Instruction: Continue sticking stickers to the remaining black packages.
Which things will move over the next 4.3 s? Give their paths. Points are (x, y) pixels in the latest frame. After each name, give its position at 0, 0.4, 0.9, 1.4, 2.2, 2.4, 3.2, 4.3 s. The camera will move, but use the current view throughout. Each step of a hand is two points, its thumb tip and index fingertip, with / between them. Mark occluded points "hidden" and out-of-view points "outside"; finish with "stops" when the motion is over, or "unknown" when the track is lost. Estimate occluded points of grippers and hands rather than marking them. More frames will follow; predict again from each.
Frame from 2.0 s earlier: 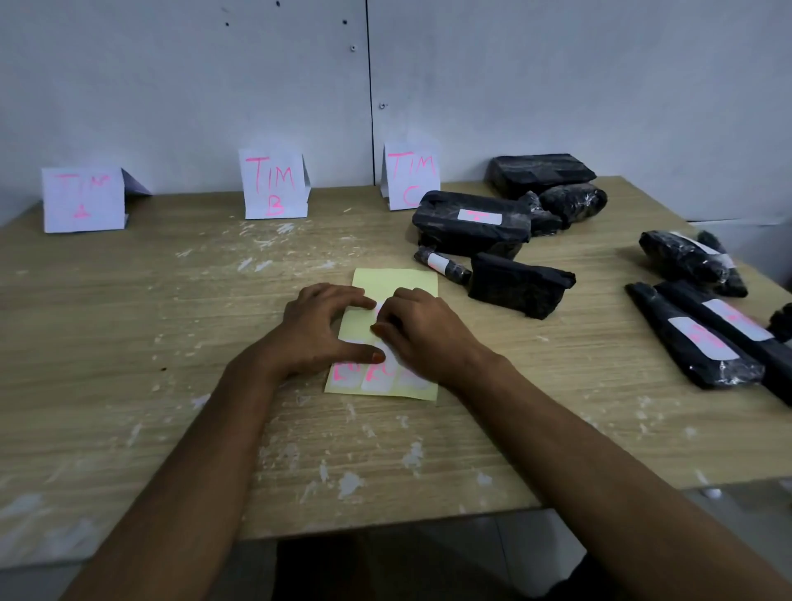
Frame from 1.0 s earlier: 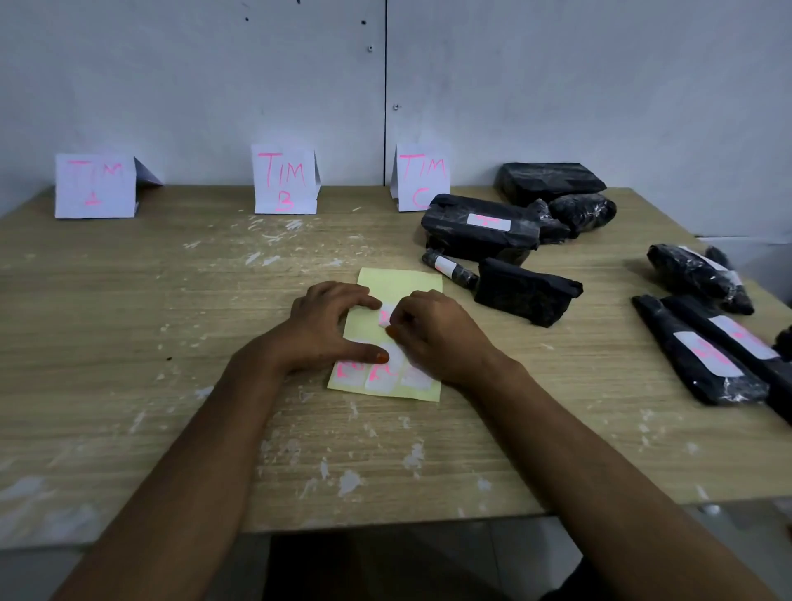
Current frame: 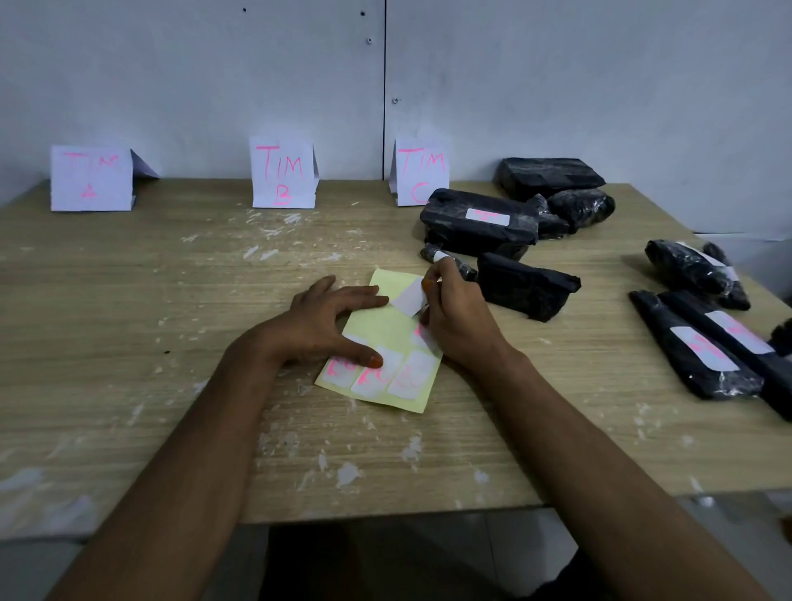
yellow sticker sheet with labels: (389, 338) (384, 343) (404, 342) stops
white sticker with pink writing: (411, 297) (418, 288) (429, 279) (442, 270) (522, 311) (522, 305) stops
left hand: (380, 364)/(389, 297) (378, 363)/(384, 301) (410, 285)/(423, 290) (427, 286)/(437, 289) (508, 304)/(499, 302) (504, 296)/(496, 297) (507, 289)/(496, 292) (508, 288)/(484, 287)
right hand: (428, 277)/(427, 281) (442, 266)/(441, 278) (424, 274)/(425, 280) (440, 303)/(436, 283) (546, 308)/(547, 312) (546, 303)/(552, 307) (549, 298)/(544, 301) (545, 296)/(580, 297)

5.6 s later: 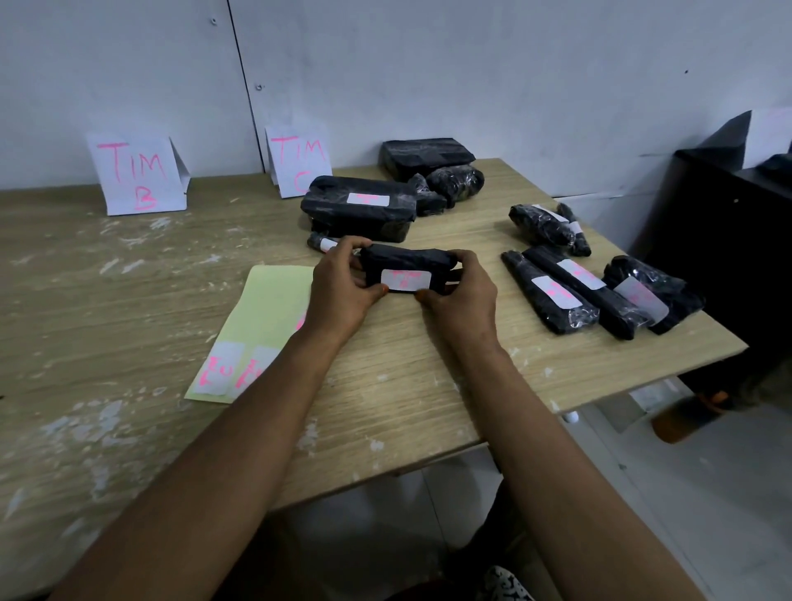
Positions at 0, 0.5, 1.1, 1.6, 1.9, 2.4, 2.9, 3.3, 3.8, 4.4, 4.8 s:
yellow sticker sheet with labels: (265, 330) (265, 330) (265, 330) (265, 330) (265, 330) (250, 337) (211, 328) (265, 335) (275, 342) stops
white sticker with pink writing: (406, 280) (405, 279) (402, 280) (422, 282) (427, 284) (402, 270) (351, 261) (325, 256) stops
white sticker with pink writing: (299, 322) (299, 322) (299, 322) (299, 322) (299, 322) (293, 332) (285, 342) (280, 351) (300, 349) (306, 348) (307, 345)
flat rectangular black package: (408, 268) (406, 267) (407, 267) (424, 268) (429, 271) (406, 260) (352, 250) (326, 246) stops
small cylindrical black package: (323, 243) (323, 243) (323, 243) (323, 243) (323, 243) (323, 243) (294, 236) (286, 231) stops
left hand: (389, 288)/(372, 245) (382, 280)/(371, 246) (378, 258)/(373, 244) (385, 273)/(386, 248) (392, 279)/(389, 248) (341, 285)/(300, 265) (320, 309)/(304, 282) (275, 302)/(284, 272) (289, 305)/(276, 288) (280, 299)/(279, 286) (280, 300)/(277, 287)
right hand: (423, 293)/(443, 258) (435, 289)/(441, 261) (416, 273)/(453, 228) (419, 291)/(428, 244) (433, 282)/(454, 241) (426, 267)/(426, 240) (377, 263)/(387, 225) (362, 258)/(376, 241) (304, 320)/(306, 320) (281, 360)/(295, 351) (294, 349)/(297, 352)

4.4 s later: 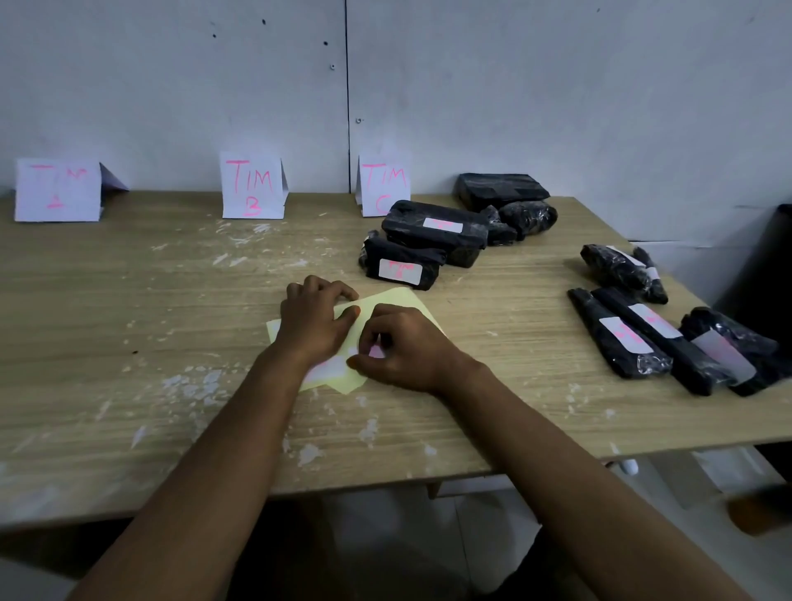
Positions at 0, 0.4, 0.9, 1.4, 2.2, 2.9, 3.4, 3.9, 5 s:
yellow sticker sheet with labels: (349, 342) (350, 342) (354, 341) (352, 341) (356, 341) (363, 340) (362, 335) stops
white sticker with pink writing: (375, 352) (376, 349) (371, 345) (372, 352) (384, 341) (406, 333) (422, 314) (426, 298) (400, 296)
left hand: (355, 305)/(355, 294) (356, 306)/(354, 295) (357, 306)/(353, 294) (358, 305)/(353, 293) (359, 305)/(354, 293) (379, 315)/(354, 297) (381, 317)/(354, 297) (390, 291)/(389, 292) (388, 292)/(404, 284)
right hand: (352, 359)/(365, 353) (363, 351)/(366, 354) (375, 342)/(380, 342) (375, 336)/(360, 345) (386, 336)/(373, 306) (416, 313)/(403, 292) (438, 292)/(431, 275) (430, 293)/(429, 278) (413, 290)/(410, 285)

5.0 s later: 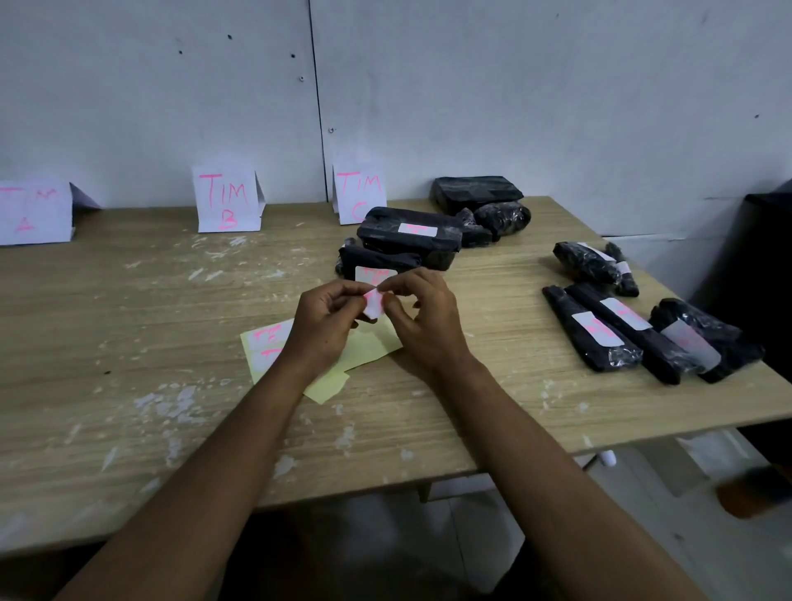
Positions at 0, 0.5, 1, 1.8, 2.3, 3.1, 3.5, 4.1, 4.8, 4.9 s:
white sticker with pink writing: (374, 302) (414, 277) (480, 263) (457, 265) (458, 268) (458, 271) (459, 270) (454, 268) (464, 281) (466, 282)
rounded shiny black package: (502, 219) (502, 219) (502, 219) (502, 219) (501, 216) (520, 230) (514, 250) (486, 307) (467, 334) (467, 334)
left hand: (361, 298)/(376, 290) (408, 286)/(412, 266) (471, 264)/(470, 258) (467, 272)/(456, 263) (466, 273)/(458, 268) (467, 277)/(457, 271) (466, 277)/(457, 271) (462, 272)/(453, 266) (460, 280)/(455, 265) (454, 278)/(448, 258)
right hand: (386, 295)/(383, 290) (440, 277)/(439, 262) (505, 265)/(511, 251) (496, 245)/(499, 231) (490, 210)/(492, 200) (509, 222)/(509, 212) (507, 242)/(505, 230) (480, 326)/(498, 262) (471, 287)/(475, 291) (481, 286)/(479, 285)

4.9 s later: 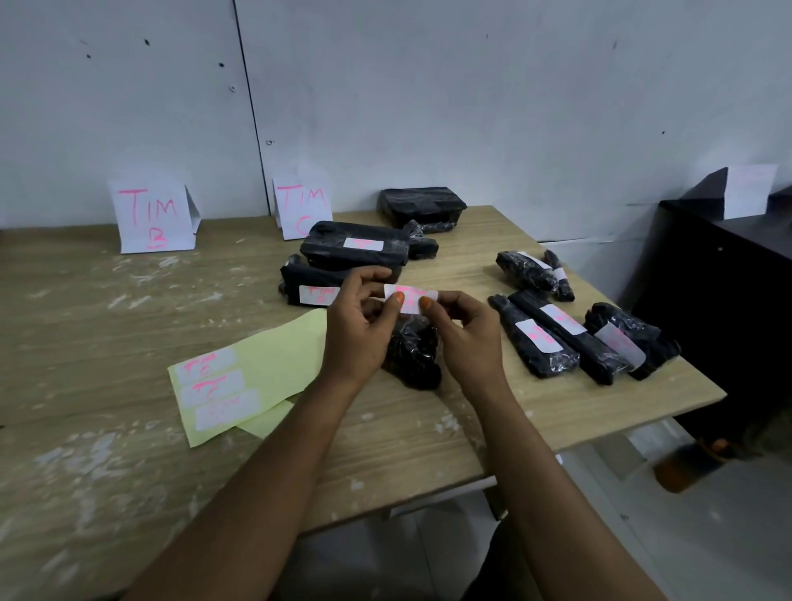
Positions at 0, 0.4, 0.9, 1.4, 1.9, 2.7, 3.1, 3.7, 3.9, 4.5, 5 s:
white sticker with pink writing: (410, 299) (412, 298) (411, 316) (407, 320) (411, 320) (414, 319) (417, 316) (412, 316) (415, 316) (453, 289) (461, 267)
rounded shiny black package: (413, 352) (413, 352) (411, 348) (412, 350) (414, 349) (411, 343) (411, 342) (406, 343) (408, 340) (443, 303) (459, 268)
left hand: (398, 295)/(390, 276) (394, 295)/(394, 295) (399, 317)/(387, 296) (402, 323)/(398, 303) (409, 325)/(407, 321) (398, 318)/(396, 316) (395, 313)/(397, 308) (386, 309)/(389, 309) (386, 306)/(390, 302) (423, 324)/(420, 285) (442, 319)/(430, 304)
right hand: (425, 302)/(423, 301) (432, 286)/(431, 282) (419, 300)/(420, 291) (411, 304)/(429, 286) (421, 306)/(414, 298) (429, 316)/(421, 306) (440, 317)/(429, 308) (422, 323)/(423, 305) (417, 330)/(423, 308) (443, 302)/(468, 290) (442, 272)/(472, 261)

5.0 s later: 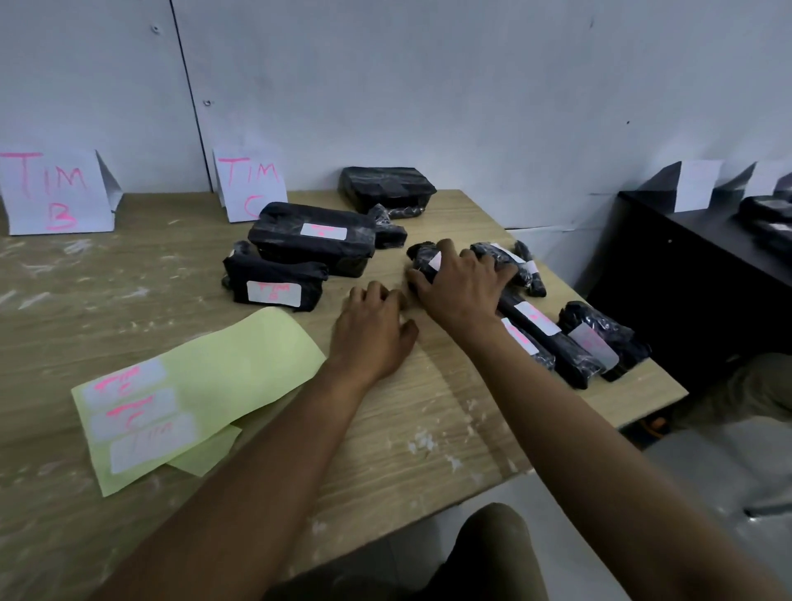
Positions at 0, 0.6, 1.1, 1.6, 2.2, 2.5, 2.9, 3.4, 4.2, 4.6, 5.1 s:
yellow sticker sheet with labels: (202, 388) (202, 388) (202, 388) (202, 388) (202, 388) (202, 388) (202, 388) (216, 390) (200, 374) (203, 376) (197, 366)
white sticker with pink writing: (436, 261) hidden hidden (473, 214) stops
rounded shiny black package: (433, 263) (439, 229) (456, 217) (464, 225) stops
small L-shaped black package: (386, 229) (386, 229) (386, 229) (382, 226) (400, 266) (399, 295) (382, 318) stops
left hand: (414, 319)/(401, 302) (415, 317)/(402, 302) (413, 316)/(401, 300) (412, 317)/(401, 298) (401, 313)/(402, 299) (378, 312)/(385, 303) (281, 323)/(290, 315) (157, 341)/(169, 330) (144, 353)/(140, 335) (121, 336)/(122, 320) (95, 327)/(89, 312)
right hand: (415, 267)/(446, 255) (427, 231)/(449, 231) (456, 222)/(466, 217) (392, 235)/(377, 214) (410, 278)/(398, 258) (413, 313)/(397, 285) (398, 343)/(385, 294) (234, 345)/(224, 328) (159, 367)/(152, 348) (158, 372)/(161, 343) (179, 354)/(174, 335)

